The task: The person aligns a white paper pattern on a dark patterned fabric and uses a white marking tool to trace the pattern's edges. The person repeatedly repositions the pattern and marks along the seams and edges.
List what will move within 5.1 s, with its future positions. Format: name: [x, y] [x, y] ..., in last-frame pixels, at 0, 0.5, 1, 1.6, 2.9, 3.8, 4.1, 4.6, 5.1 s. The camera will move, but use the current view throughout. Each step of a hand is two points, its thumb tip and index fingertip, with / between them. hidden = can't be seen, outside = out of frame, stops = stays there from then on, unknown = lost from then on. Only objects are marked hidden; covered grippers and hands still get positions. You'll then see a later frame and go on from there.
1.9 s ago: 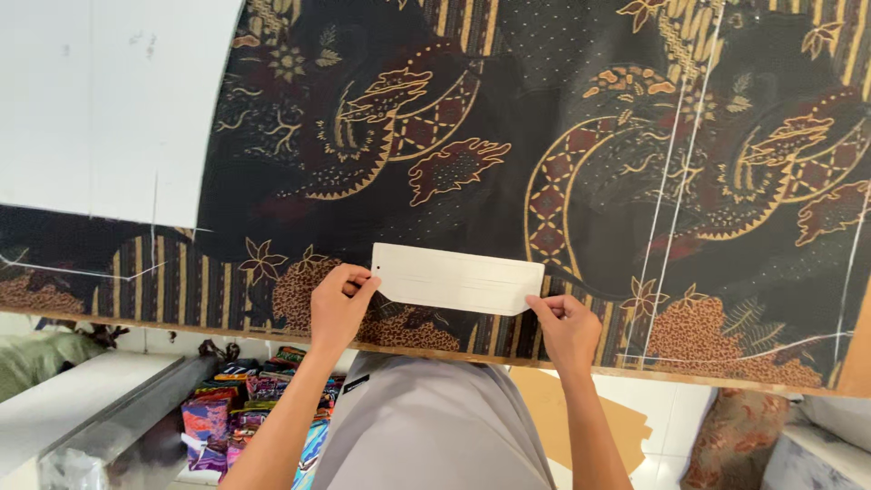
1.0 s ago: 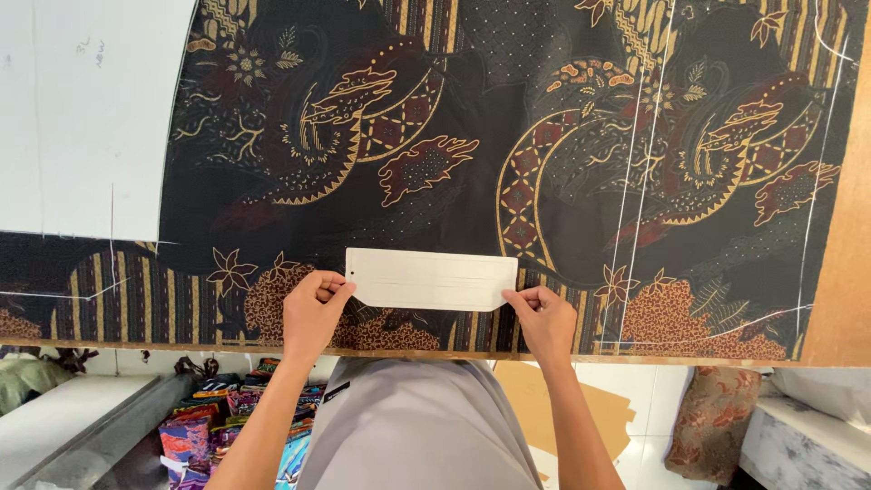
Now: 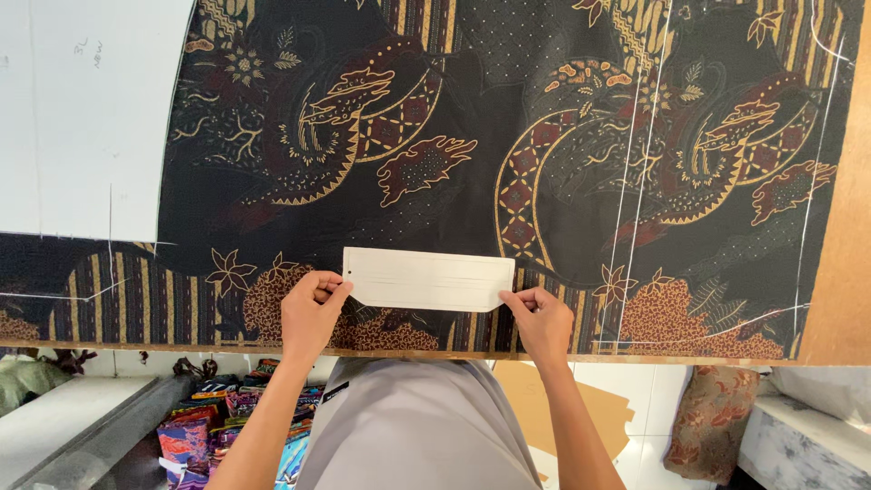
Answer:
white tailor's chalk: hidden hidden hidden hidden [437, 249] [341, 240] [416, 253] [526, 270] [507, 290]
left hand: [348, 286]/[340, 282] [350, 282]/[340, 277] [350, 283]/[341, 274] [350, 284]/[340, 273] [452, 325]/[453, 284] [458, 328]/[452, 286] [453, 329]/[461, 289] [481, 306]/[491, 288] [479, 308]/[493, 290]
right hand: [504, 293]/[514, 301] [505, 291]/[516, 298] [505, 289]/[515, 294] [504, 288]/[513, 294] [443, 249]/[441, 246] [348, 240]/[340, 234] [490, 264]/[480, 252] [521, 275]/[529, 263] [507, 284]/[509, 278]

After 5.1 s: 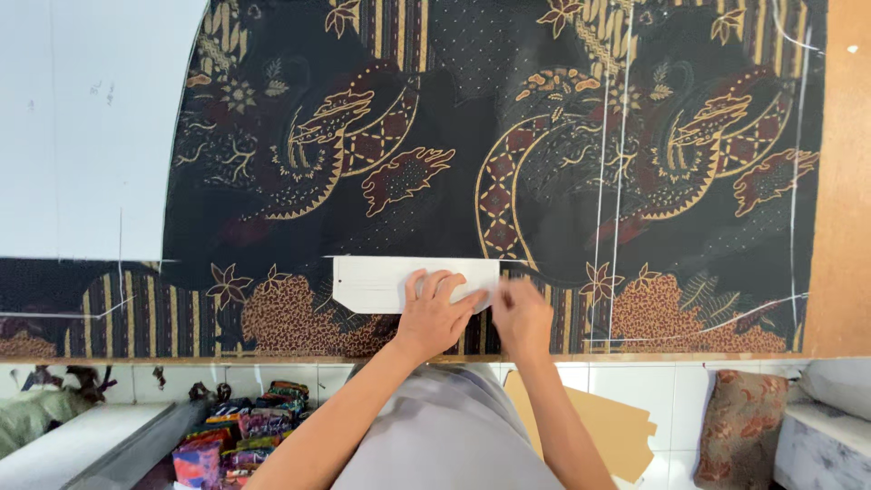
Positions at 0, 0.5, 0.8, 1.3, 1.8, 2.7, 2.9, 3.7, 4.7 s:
large white paper sleeve pattern: [79, 106] [79, 106] [79, 106] [79, 106] [79, 106] [79, 106] [79, 106] [79, 106] [55, 49]
white tailor's chalk: [496, 293] [479, 314] [473, 310] [479, 311] [436, 307] [350, 300] [390, 283] [347, 296] hidden
left hand: [470, 311]/[483, 293] [460, 310]/[477, 295] [462, 308]/[477, 293] [379, 303]/[414, 283] [357, 291]/[401, 276] [373, 280]/[403, 281] [402, 316]/[416, 294] [416, 344]/[422, 296] [22, 228]/[65, 217]
right hand: [496, 287]/[498, 280] [497, 333]/[483, 318] [490, 329]/[479, 315] [501, 322]/[484, 310] [397, 309]/[391, 306] [351, 295]/[352, 290] [391, 284]/[398, 277] [347, 302]/[351, 299] [417, 273]/[452, 243]

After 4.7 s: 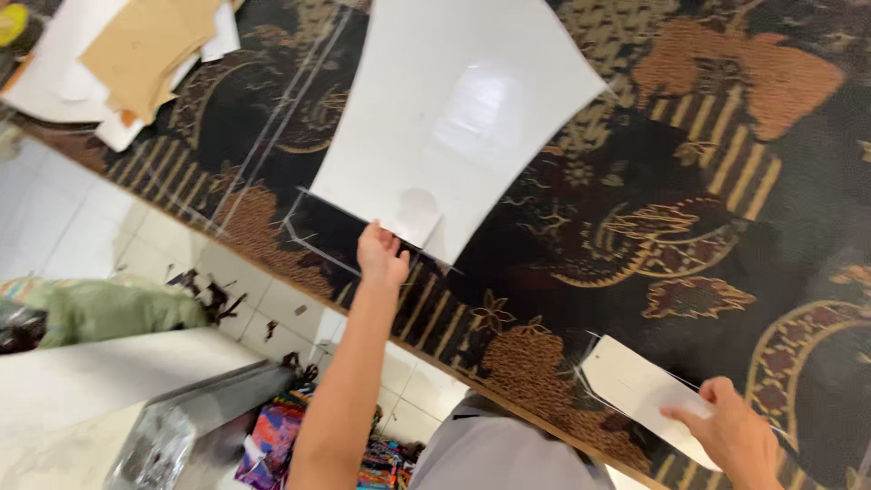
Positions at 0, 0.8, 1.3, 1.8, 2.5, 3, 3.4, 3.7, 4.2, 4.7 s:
small white paper cuff pattern: [659, 403] outside stops
large white paper sleeve pattern: [456, 102] [552, 68] [736, 260] [729, 255] [733, 252] [745, 238] [742, 245] [742, 244] [738, 242] [727, 245]
left hand: [373, 214]/[388, 214] [514, 180]/[506, 144] [676, 394]/[731, 374] [589, 315]/[572, 303] [594, 323]/[581, 316] [606, 315]/[594, 315] [601, 320]/[589, 320] [599, 318]/[588, 318] [592, 321]/[582, 318] [587, 323]/[575, 322]
right hand: [657, 403]/[702, 392] outside [799, 392]/[774, 382] [790, 387]/[777, 395] [780, 406]/[797, 431] [786, 399]/[803, 420] [782, 404]/[799, 425] [780, 403]/[796, 425] [779, 405]/[794, 426] [775, 406]/[788, 430]

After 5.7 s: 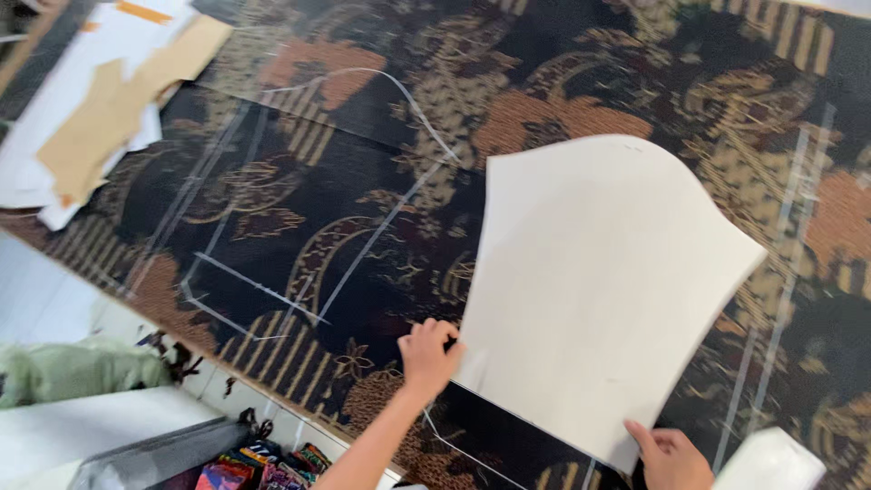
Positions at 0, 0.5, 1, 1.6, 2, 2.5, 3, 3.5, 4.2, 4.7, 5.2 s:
large white paper sleeve pattern: [595, 286] [599, 286] [599, 286] [590, 296] [585, 291] [587, 288] [588, 284] [587, 285] [590, 286] [544, 262] [545, 262]
left hand: [459, 343]/[455, 332] [541, 379]/[546, 353] [543, 377]/[551, 349] [537, 388]/[553, 360] [539, 393]/[553, 367] [535, 391]/[552, 367] [538, 389]/[554, 365] [537, 391]/[551, 367] [542, 398]/[553, 366] [522, 395]/[533, 360] [507, 360]/[530, 348]
right hand: [628, 410]/[650, 430] [622, 395]/[647, 416] [623, 402]/[651, 423] [633, 430]/[652, 454] [632, 438]/[650, 462] [633, 437]/[653, 457] [627, 437]/[647, 462] [627, 440]/[645, 464] [588, 432]/[599, 448] [480, 395]/[501, 400] [479, 399]/[498, 401]

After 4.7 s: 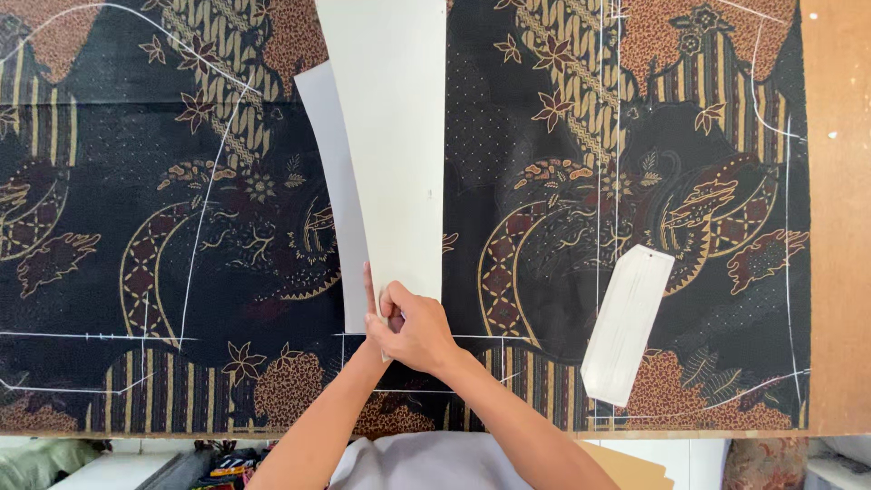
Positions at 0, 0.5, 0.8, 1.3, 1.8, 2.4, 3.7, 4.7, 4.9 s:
large white paper sleeve pattern: [388, 161] [386, 161] [387, 162] [373, 151] [386, 159] [441, 172] stops
left hand: [423, 297]/[421, 262] [391, 274]/[412, 252] [364, 271]/[397, 251] [390, 305]/[396, 277] [415, 300]/[414, 266] [432, 296]/[431, 265] [352, 311]/[345, 275] stops
right hand: [369, 321]/[392, 315] [371, 324]/[389, 318] [377, 325]/[391, 319] [371, 344]/[379, 339] [381, 327]/[395, 324] [556, 314]/[560, 315] [520, 316]/[545, 281] stops

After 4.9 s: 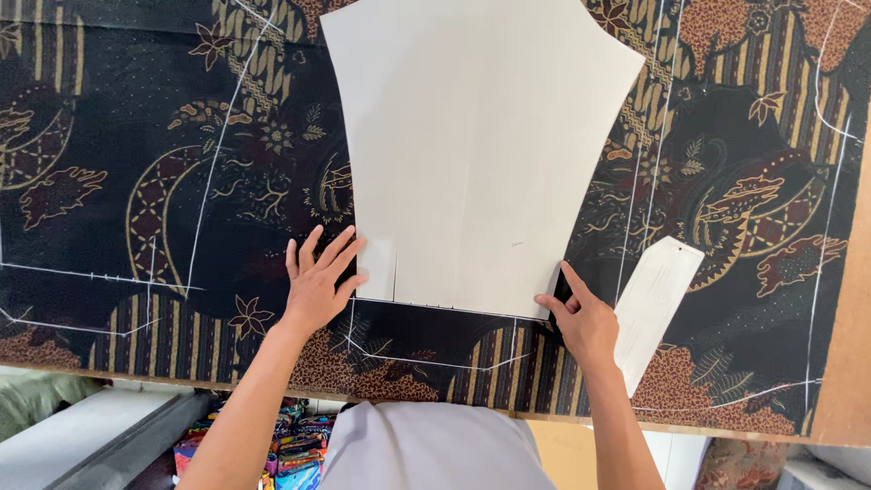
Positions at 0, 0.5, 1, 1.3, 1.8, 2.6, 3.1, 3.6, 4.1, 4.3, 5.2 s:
large white paper sleeve pattern: [471, 136] [471, 136] [474, 155] [479, 135] [478, 120] [477, 122] [478, 117] [482, 115] [491, 117] [491, 117] [477, 120]
white tailor's chalk: hidden hidden hidden hidden [535, 113] [523, 144] outside outside [347, 2] [303, 20] outside
left hand: [364, 279]/[363, 243] [380, 271]/[385, 238] [499, 88]/[501, 48] [505, 39]/[499, 1] [502, 45]/[495, 1] [511, 47]/[502, 4] [513, 49]/[504, 4] [515, 46]/[504, 4] [521, 49]/[516, 1] [522, 45]/[518, 3] [514, 48]/[509, 7]
right hand: [537, 301]/[567, 267] [454, 295]/[464, 256] [462, 288]/[467, 252] [497, 232]/[495, 208] [545, 120]/[541, 107] [529, 155]/[526, 144] outside outside [354, 22]/[352, 20] [325, 14]/[315, 13] outside

